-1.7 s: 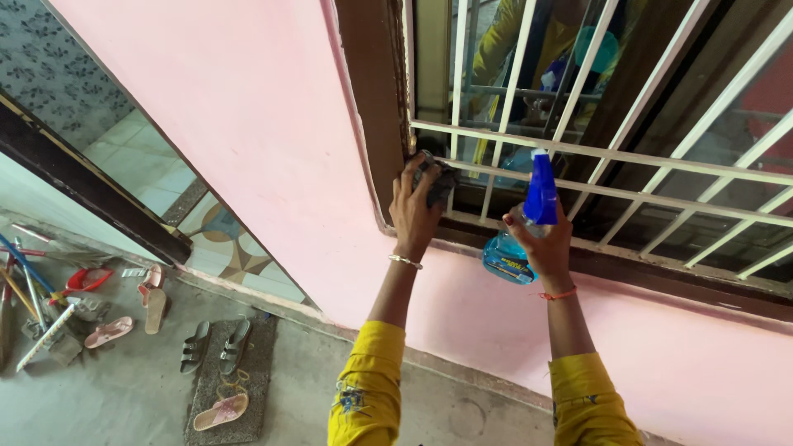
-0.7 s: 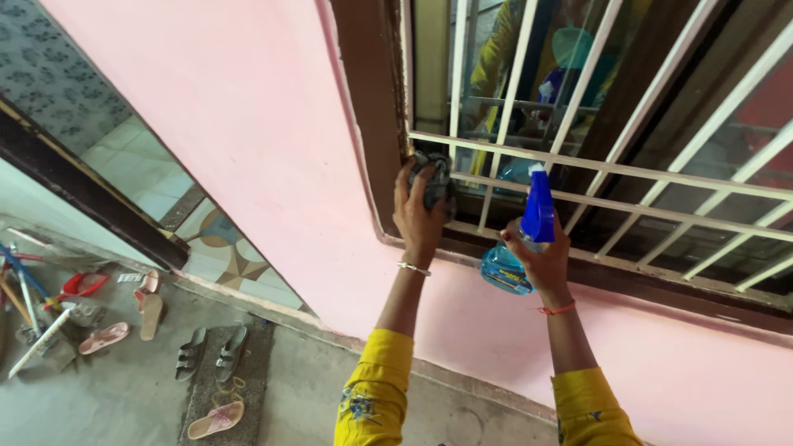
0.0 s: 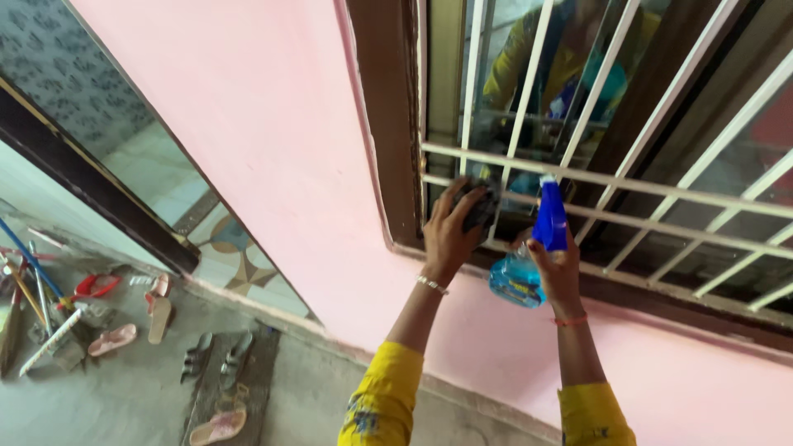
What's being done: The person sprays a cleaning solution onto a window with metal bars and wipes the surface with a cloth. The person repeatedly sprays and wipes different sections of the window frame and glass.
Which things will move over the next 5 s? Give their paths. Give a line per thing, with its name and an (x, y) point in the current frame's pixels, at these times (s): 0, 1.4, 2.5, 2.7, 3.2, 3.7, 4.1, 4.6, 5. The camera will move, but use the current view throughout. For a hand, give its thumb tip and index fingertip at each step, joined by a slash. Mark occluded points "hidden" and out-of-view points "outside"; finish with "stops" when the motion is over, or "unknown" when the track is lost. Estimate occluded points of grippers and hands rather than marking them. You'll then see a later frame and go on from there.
dark grey checked cloth: (476, 203) (504, 216) (540, 222) (545, 217) (544, 219) (645, 238) (533, 222) (603, 233) (513, 223)
blue spray bottle: (533, 249) (536, 252) (616, 309) (659, 280) (647, 280) (664, 282) (673, 287) (640, 282) (642, 283)
left hand: (477, 226)/(481, 189) (511, 230)/(511, 202) (543, 248)/(551, 206) (558, 231)/(557, 201) (555, 241)/(560, 206) (656, 267)/(655, 227) (545, 230)/(544, 205) (622, 258)/(619, 224) (521, 228)/(522, 204)
right hand: (527, 239)/(542, 209) (523, 242)/(547, 206) (602, 308)/(616, 278) (640, 277)/(665, 234) (628, 280)/(650, 234) (642, 274)/(670, 253) (659, 283)/(687, 245) (615, 284)/(647, 237) (620, 285)/(645, 238)

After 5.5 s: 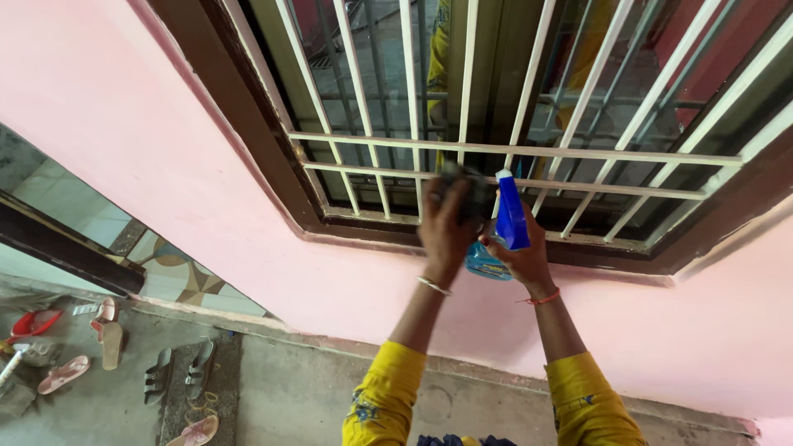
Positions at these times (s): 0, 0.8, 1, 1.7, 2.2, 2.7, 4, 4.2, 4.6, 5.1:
dark grey checked cloth: (463, 195) (408, 170) (435, 153) (403, 219) (455, 183) (450, 213) (513, 182) (508, 192) (495, 235) (504, 198)
blue spray bottle: (501, 232) (499, 231) (497, 233) (489, 232) (501, 233) (503, 230) (564, 240) stops
left hand: (471, 208)/(463, 179) (426, 185)/(409, 150) (447, 174)/(441, 136) (419, 229)/(404, 196) (469, 196)/(467, 166) (463, 231)/(456, 201) (527, 203)/(519, 164) (521, 213)/(515, 177) (504, 242)/(499, 218) (520, 210)/(516, 182)
right hand: (480, 238)/(503, 194) (484, 234)/(503, 189) (479, 235)/(504, 193) (471, 231)/(495, 189) (481, 235)/(502, 192) (484, 231)/(503, 192) (544, 240)/(561, 214) (546, 241)/(572, 199) (545, 233)/(571, 191) (547, 233)/(573, 191)

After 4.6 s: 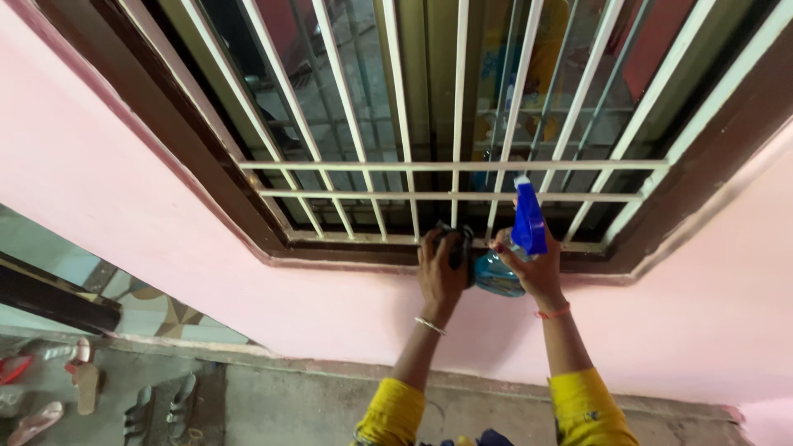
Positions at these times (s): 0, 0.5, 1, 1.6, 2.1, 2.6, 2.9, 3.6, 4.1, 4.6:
dark grey checked cloth: (454, 248) (455, 212) (458, 244) (491, 199) (497, 246) (545, 191) (535, 222) (530, 239) (537, 240) (616, 186)
blue spray bottle: (514, 245) (516, 245) (520, 247) (599, 247) (599, 244) (594, 254) (611, 247) (599, 252) (658, 259) (664, 257)
left hand: (463, 254)/(455, 232) (472, 223)/(463, 197) (471, 257)/(462, 230) (511, 209)/(503, 180) (506, 252)/(499, 228) (557, 206)/(553, 169) (546, 234)/(545, 204) (543, 245)/(538, 224) (547, 249)/(544, 224) (625, 210)/(629, 172)
right hand: (494, 245)/(516, 202) (496, 245)/(518, 202) (500, 251)/(521, 209) (580, 245)/(609, 206) (581, 246)/(606, 200) (574, 257)/(599, 210) (591, 250)/(615, 204) (576, 258)/(595, 210) (637, 251)/(670, 210) (644, 252)/(678, 215)

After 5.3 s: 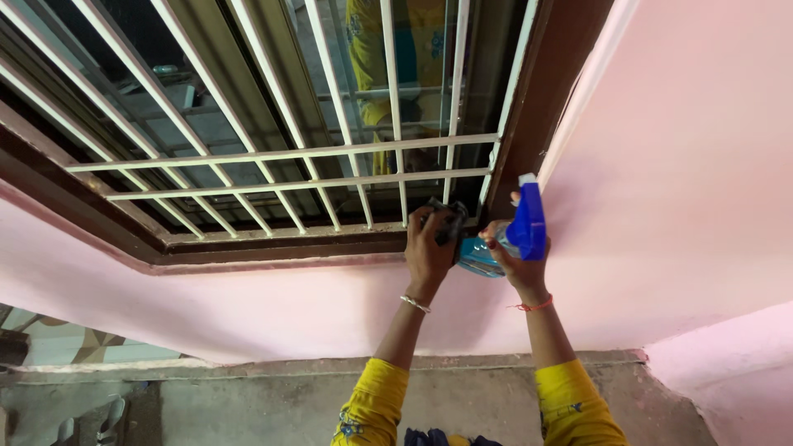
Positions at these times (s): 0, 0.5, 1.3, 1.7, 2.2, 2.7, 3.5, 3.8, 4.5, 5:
dark grey checked cloth: (444, 222) (447, 224) (506, 201) (504, 197) (506, 196) (498, 208) (440, 234) (373, 233) (389, 245) (432, 239)
blue spray bottle: (506, 235) (516, 234) (562, 254) (552, 258) (548, 266) (537, 269) (521, 267) (501, 244) (489, 238) (489, 235)
left hand: (454, 233)/(448, 210) (457, 236)/(453, 212) (499, 225)/(519, 198) (498, 226)/(516, 187) (496, 221)/(520, 196) (490, 230)/(509, 202) (442, 253)/(454, 229) (392, 247)/(378, 223) (407, 257)/(395, 231) (440, 261)/(435, 233)
right hand: (486, 237)/(513, 194) (498, 235)/(529, 193) (548, 243)/(562, 230) (537, 248)/(554, 226) (533, 258)/(562, 222) (523, 261)/(551, 227) (508, 260)/(544, 225) (485, 239)/(519, 200) (471, 235)/(499, 192) (468, 231)/(496, 188)

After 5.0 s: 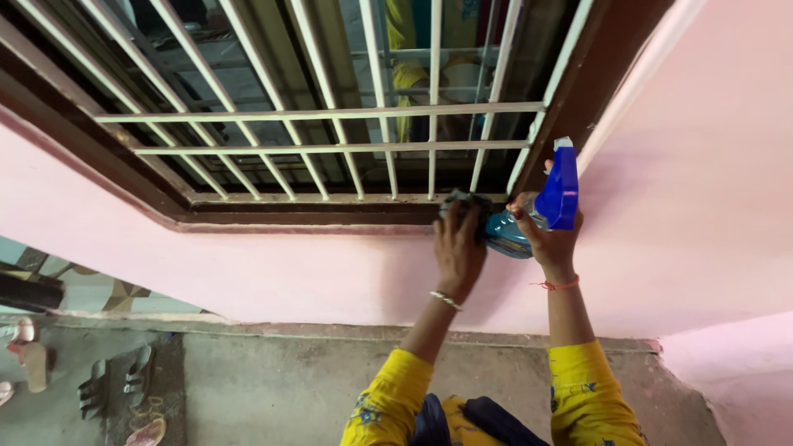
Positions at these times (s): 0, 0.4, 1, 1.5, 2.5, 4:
dark grey checked cloth: (466, 213) (391, 216) (460, 221) (400, 212) (410, 214) (247, 223)
blue spray bottle: (534, 211) (537, 210) (534, 209) (531, 207) (487, 213) (323, 211)
left hand: (472, 236)/(471, 207) (406, 221)/(398, 203) (477, 241)/(468, 208) (416, 221)/(408, 196) (420, 228)/(414, 200) (266, 227)/(248, 209)
right hand: (513, 206)/(547, 162) (519, 207)/(551, 162) (517, 207)/(549, 163) (513, 208)/(545, 165) (470, 216)/(503, 174) (305, 213)/(327, 168)

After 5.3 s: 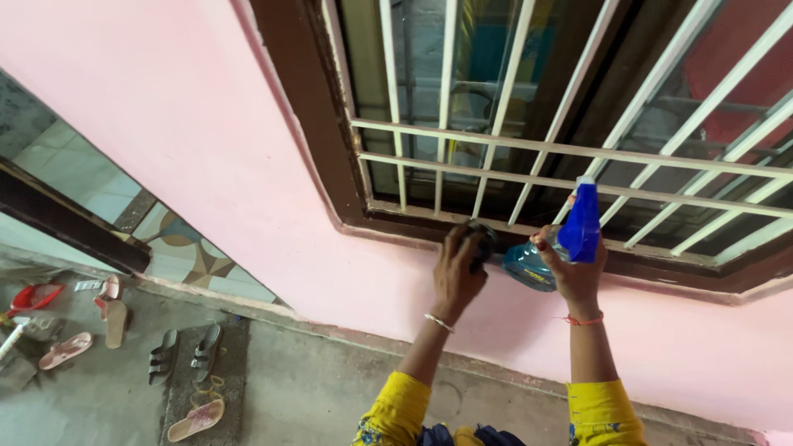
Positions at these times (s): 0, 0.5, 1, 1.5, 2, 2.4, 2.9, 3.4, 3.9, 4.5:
dark grey checked cloth: (475, 244) (382, 219) (366, 194) (372, 220) (329, 128) (351, 187) (347, 203) (327, 183) stops
blue spray bottle: (556, 243) (483, 240) (445, 223) (424, 216) (423, 214) (424, 213) (422, 211) (413, 213) (387, 212) (388, 210)
left hand: (473, 264)/(479, 234) (389, 233)/(385, 212) (387, 210)/(367, 180) (387, 239)/(380, 208) (360, 154)/(333, 120) (379, 194)/(344, 181) (366, 219)/(350, 193) (346, 207)/(336, 175) stops
right hand: (539, 241)/(570, 200) (465, 245)/(492, 204) (428, 229)/(450, 184) (407, 220)/(417, 180) (408, 220)/(418, 176) (405, 219)/(417, 177) (406, 215)/(414, 174) (391, 218)/(393, 169) (361, 207)/(363, 173) (363, 205)/(362, 166)

